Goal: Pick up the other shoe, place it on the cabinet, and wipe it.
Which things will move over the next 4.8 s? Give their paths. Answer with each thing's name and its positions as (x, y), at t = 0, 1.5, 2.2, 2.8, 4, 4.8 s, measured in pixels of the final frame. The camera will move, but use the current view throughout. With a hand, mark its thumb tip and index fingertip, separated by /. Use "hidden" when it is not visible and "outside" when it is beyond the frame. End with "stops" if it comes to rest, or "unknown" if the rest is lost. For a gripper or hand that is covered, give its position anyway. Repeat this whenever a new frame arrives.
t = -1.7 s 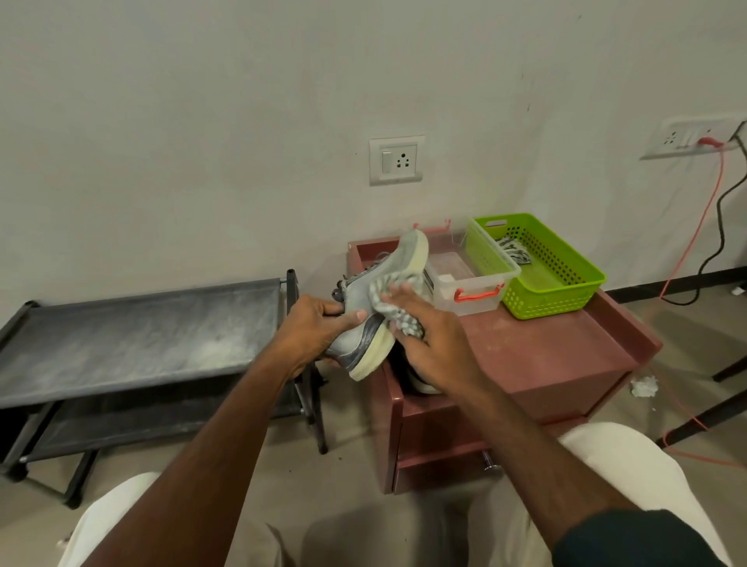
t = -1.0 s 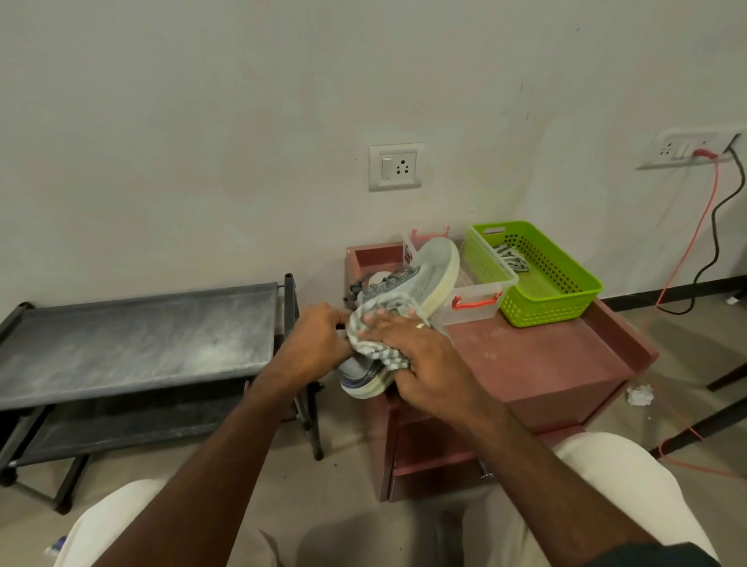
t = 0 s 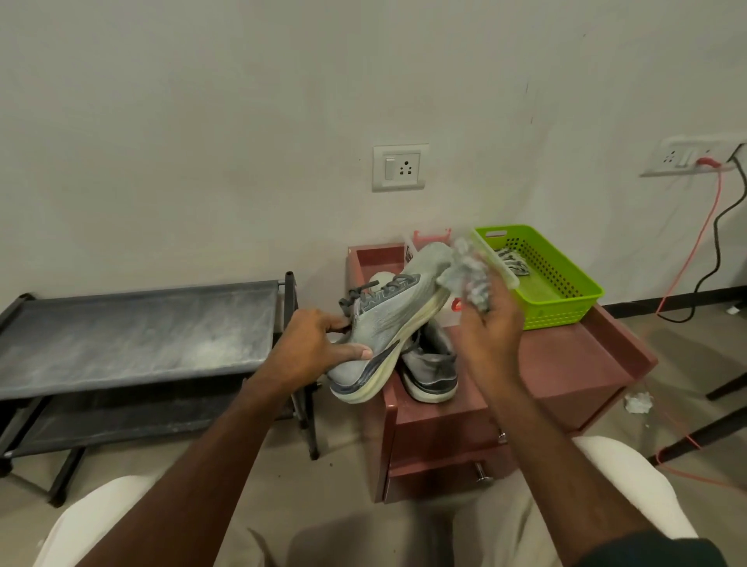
grey sneaker (left shoe): (388, 320) (417, 320) (419, 320) (423, 325) (387, 291) (373, 313)
green-and-white checked cloth: (467, 276) (408, 296) (460, 270) (472, 262) (396, 307) (475, 324)
left hand: (375, 354)/(364, 335) (391, 367)/(361, 308) (397, 376)/(372, 311) (407, 365)/(362, 297) (353, 324)/(341, 303) (354, 341)/(336, 325)
right hand: (450, 305)/(450, 268) (416, 311)/(409, 289) (457, 300)/(447, 259) (470, 274)/(467, 249) (414, 309)/(410, 290) (491, 336)/(489, 325)

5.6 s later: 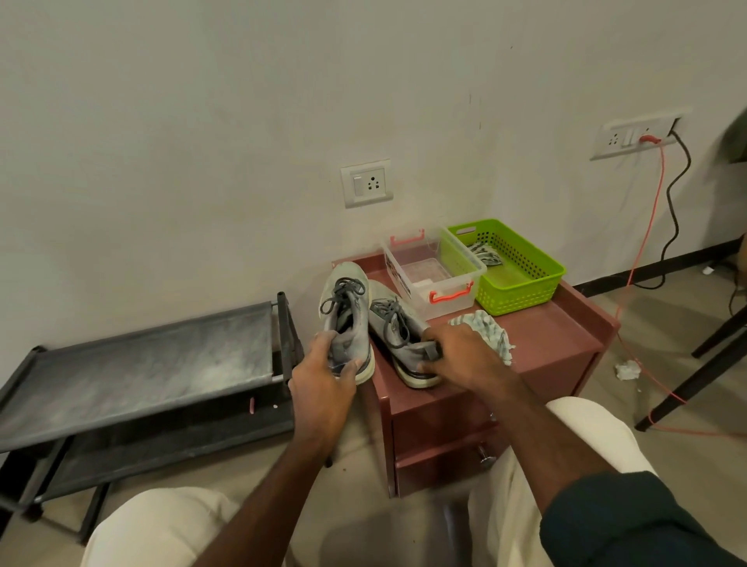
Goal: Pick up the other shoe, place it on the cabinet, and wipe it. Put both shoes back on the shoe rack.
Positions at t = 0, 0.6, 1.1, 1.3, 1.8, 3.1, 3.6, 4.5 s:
grey sneaker (left shoe): (348, 320) (316, 310) (173, 323) (109, 351) (121, 371) (127, 374) stops
grey sneaker (right shoe): (397, 333) (372, 311) (226, 320) (161, 340) (162, 349) (188, 352) stops
left hand: (357, 360)/(341, 332) (315, 342)/(305, 326) (156, 361)/(140, 351) (93, 390)/(73, 382) (102, 410)/(89, 401) (67, 488)/(59, 481) outside (304, 404)/(304, 408)
right hand: (415, 369)/(421, 351) (390, 340)/(406, 333) (233, 345)/(253, 335) (160, 365)/(181, 355) (153, 376)/(161, 367) (109, 473)/(96, 474) (106, 542)/(88, 549) (367, 434)/(364, 429)

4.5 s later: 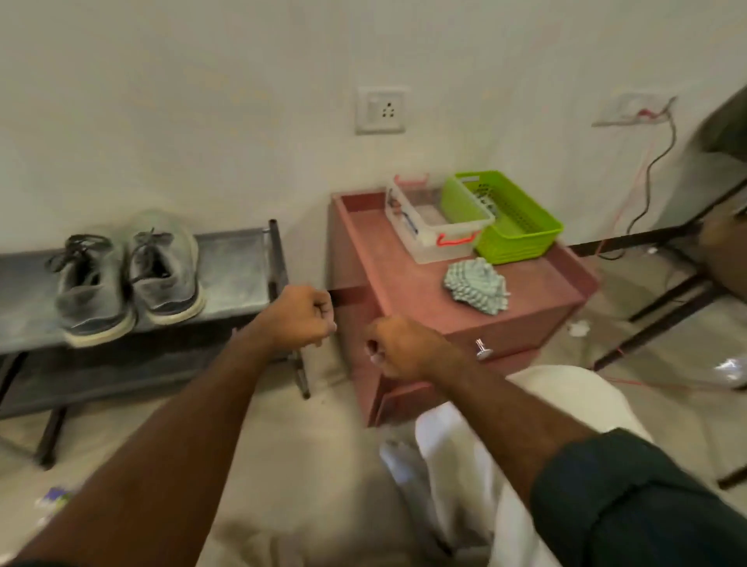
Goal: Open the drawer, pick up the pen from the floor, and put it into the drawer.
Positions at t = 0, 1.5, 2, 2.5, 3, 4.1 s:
reddish-brown drawer: (479, 345) (491, 357) (491, 378) stops
dark green pen: (104, 505) (104, 505) (104, 505) (104, 505) (104, 505) (130, 476)
left hand: (321, 327)/(322, 330) (442, 397)/(444, 366) (432, 389)/(423, 396) (365, 398)/(358, 400) (114, 469)/(107, 480) (77, 566)/outside
right hand: (379, 360)/(377, 355) (503, 377)/(505, 380) (472, 374)/(473, 365) (411, 390)/(411, 391) (195, 436)/(185, 444) (165, 473)/(157, 469)

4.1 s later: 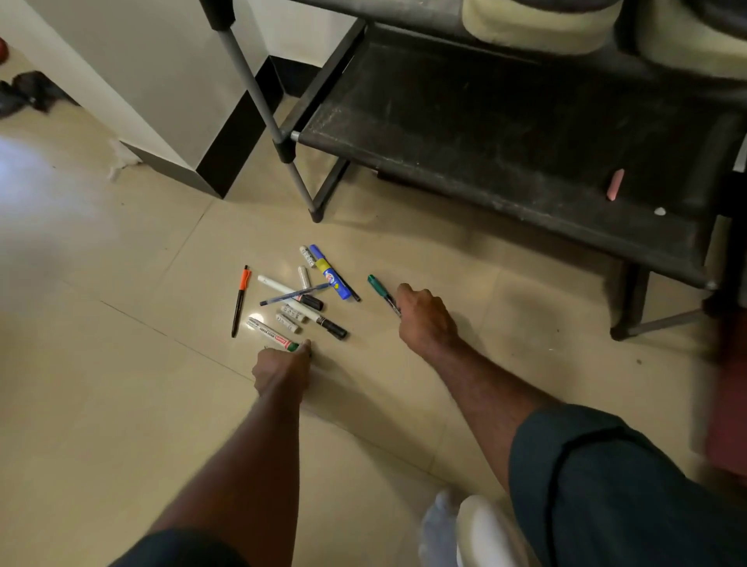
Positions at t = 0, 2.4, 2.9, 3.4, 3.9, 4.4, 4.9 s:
dark green pen: (384, 295) hidden hidden outside stops
white marker with green cap: (272, 334) hidden outside stops

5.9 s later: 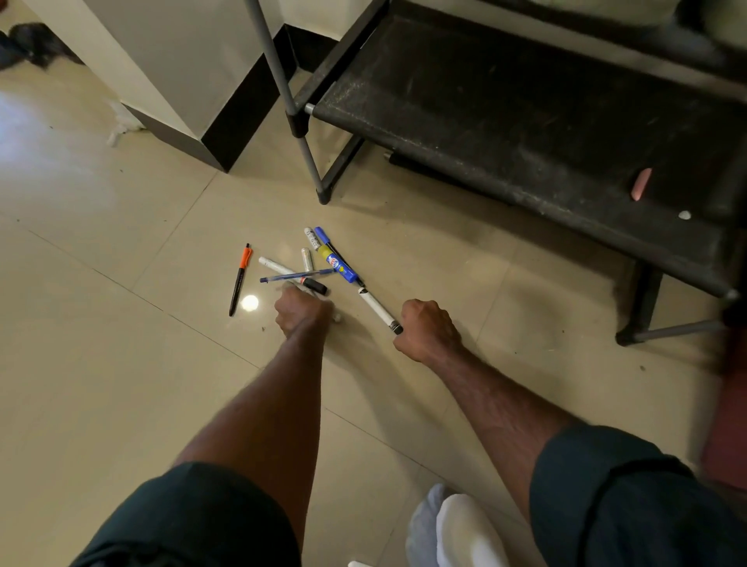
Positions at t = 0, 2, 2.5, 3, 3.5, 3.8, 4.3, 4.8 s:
white marker with black cap: (379, 310) hidden hidden outside stops
small white batteries: (334, 314) outside outside outside stops
left hand: (329, 301)/(308, 298) outside unknown

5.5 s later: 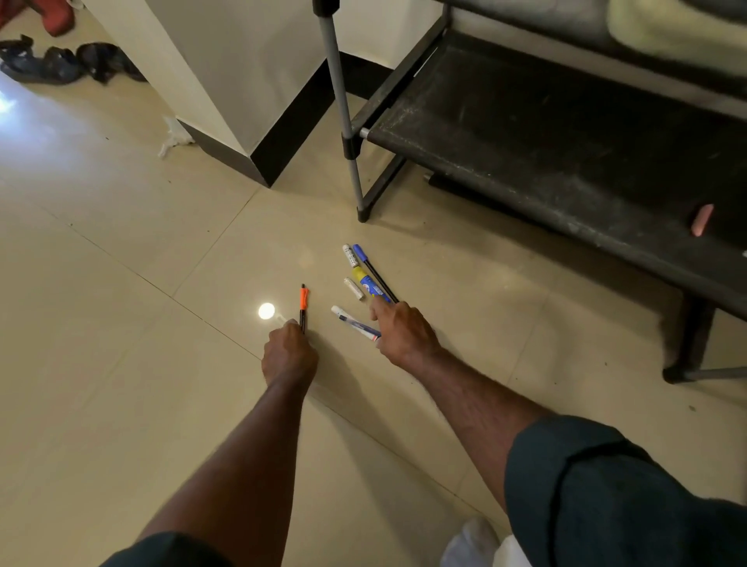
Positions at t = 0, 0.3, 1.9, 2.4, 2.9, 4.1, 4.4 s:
black pen with orange cap: (303, 311) (364, 309) hidden outside hidden hidden hidden
white marker and thin blue pen bunch: (360, 325) (407, 332) hidden hidden outside hidden hidden
left hand: (297, 346)/(300, 343) (357, 344)/(358, 344) unknown
right hand: (379, 337)/(378, 319) (413, 355)/(420, 340) unknown

